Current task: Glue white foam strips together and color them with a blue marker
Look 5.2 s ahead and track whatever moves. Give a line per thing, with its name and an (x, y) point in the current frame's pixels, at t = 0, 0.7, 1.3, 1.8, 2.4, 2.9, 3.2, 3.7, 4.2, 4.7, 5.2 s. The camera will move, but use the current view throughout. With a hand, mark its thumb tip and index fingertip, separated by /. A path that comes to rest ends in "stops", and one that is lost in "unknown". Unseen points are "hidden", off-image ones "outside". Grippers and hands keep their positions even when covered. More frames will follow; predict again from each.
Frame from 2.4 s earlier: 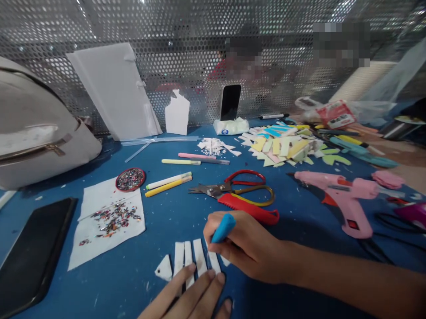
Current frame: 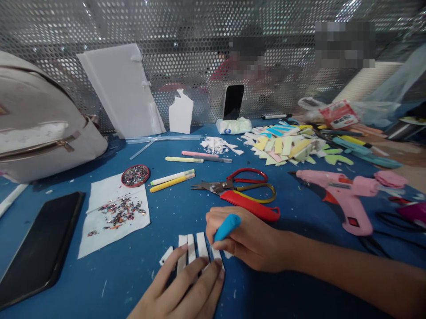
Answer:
blue marker: (226, 229) (232, 238) (228, 235) (227, 241) (228, 228) (226, 234) (231, 231) (228, 236) (237, 240) (228, 238) (229, 239)
left hand: (212, 292)/(224, 274) (213, 293)/(224, 272) (210, 293)/(225, 273) (211, 297)/(226, 274) (211, 298)/(225, 275) (210, 299)/(224, 274) (210, 298)/(224, 274) (211, 300)/(225, 275) (210, 302)/(224, 275) (210, 306)/(225, 275) (208, 305)/(225, 274)
right hand: (216, 251)/(217, 250) (219, 258)/(217, 258) (218, 259)/(218, 249) (217, 265)/(219, 254) (218, 255)/(215, 249) (217, 259)/(217, 253) (216, 257)/(215, 252) (219, 261)/(217, 255) (222, 266)/(219, 258) stops

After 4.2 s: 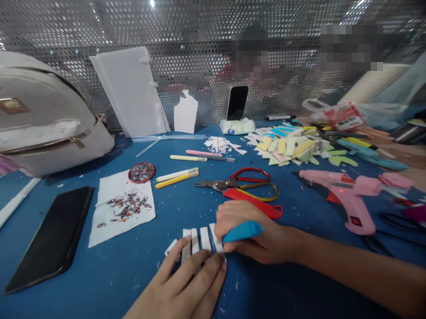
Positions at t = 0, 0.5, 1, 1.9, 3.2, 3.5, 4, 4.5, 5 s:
blue marker: (240, 232) (232, 230) (232, 232) (233, 234) (245, 200) (244, 196) stops
left hand: (213, 292)/(227, 268) (213, 295)/(228, 267) (212, 294)/(228, 267) (213, 298)/(228, 268) (212, 293)/(227, 265) (218, 289)/(226, 262) (215, 275)/(224, 254) (223, 294)/(224, 251) (224, 302)/(226, 248)
right hand: (226, 253)/(222, 250) (223, 251)/(221, 249) (224, 252)/(220, 250) (224, 253)/(220, 251) (233, 210)/(232, 225) (232, 206)/(228, 218) (231, 202)/(225, 214) (228, 203)/(225, 216) (228, 205)/(224, 218)

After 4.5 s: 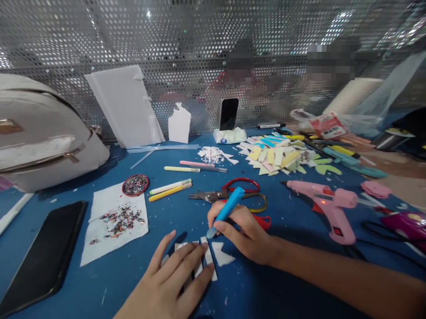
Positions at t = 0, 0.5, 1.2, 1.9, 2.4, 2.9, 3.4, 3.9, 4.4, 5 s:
blue marker: (226, 211) (225, 212) (224, 213) (217, 230) (214, 243) (214, 238) (224, 215) (224, 215) (220, 215) (219, 208)
left hand: (209, 310)/(212, 264) (210, 318)/(214, 261) outside/(214, 260) (206, 315)/(208, 264) (205, 306)/(208, 261) (203, 307)/(208, 260) (203, 304)/(209, 264) (204, 304)/(211, 264) (208, 310)/(213, 260) (213, 314)/(228, 267)
right hand: (213, 221)/(212, 231) (212, 222)/(211, 233) (209, 223)/(210, 233) (206, 250)/(210, 252) (204, 261)/(213, 257) (204, 260)/(210, 258) (207, 231)/(211, 238) (207, 231)/(212, 239) (208, 227)/(215, 237) (207, 217)/(212, 229)

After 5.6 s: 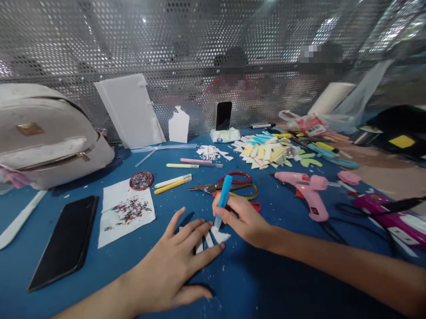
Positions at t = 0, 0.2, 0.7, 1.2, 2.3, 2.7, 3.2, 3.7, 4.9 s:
blue marker: (223, 199) (228, 207) (225, 211) (225, 215) (224, 216) (223, 216) (223, 211) (222, 211) (227, 223)
left hand: (214, 299)/(225, 246) (214, 296)/(225, 245) (215, 293)/(225, 243) (213, 291)/(223, 243) stops
right hand: (213, 206)/(215, 216) (215, 213)/(217, 223) (216, 220)/(215, 227) (214, 223)/(215, 230) (213, 222)/(216, 229) (213, 225)/(217, 230) (212, 221)/(218, 226) (212, 224)/(217, 227) (217, 227)/(216, 235)

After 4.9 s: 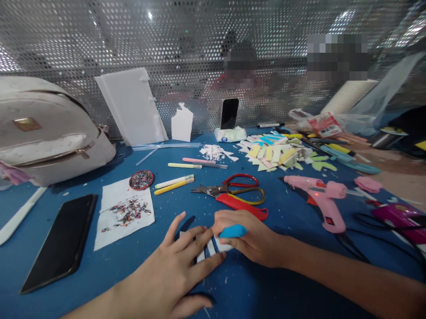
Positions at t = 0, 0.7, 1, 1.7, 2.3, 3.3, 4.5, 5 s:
blue marker: (232, 232) (231, 232) (233, 229) (233, 225) (232, 219) (226, 220) stops
left hand: (213, 305)/(226, 253) (214, 305)/(227, 254) (214, 302)/(226, 253) (214, 304)/(226, 253) (213, 303)/(227, 253) (215, 306)/(225, 251) (209, 278)/(216, 251) (210, 276)/(220, 245)
right hand: (220, 238)/(219, 245) (218, 236)/(219, 243) (219, 233)/(219, 241) (217, 231)/(220, 239) (218, 230)/(227, 237) (213, 233)/(221, 237) (215, 230)/(227, 238) (215, 232)/(227, 240)

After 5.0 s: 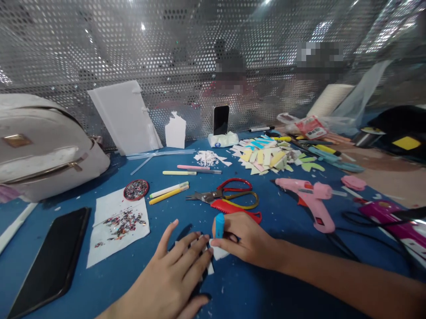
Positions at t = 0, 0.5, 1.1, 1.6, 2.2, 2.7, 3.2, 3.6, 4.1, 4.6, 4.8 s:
left hand: (205, 286)/(215, 252) (209, 291)/(215, 251) (209, 298)/(218, 256) (210, 300)/(215, 252) (205, 290)/(215, 250) (203, 290)/(215, 253) stops

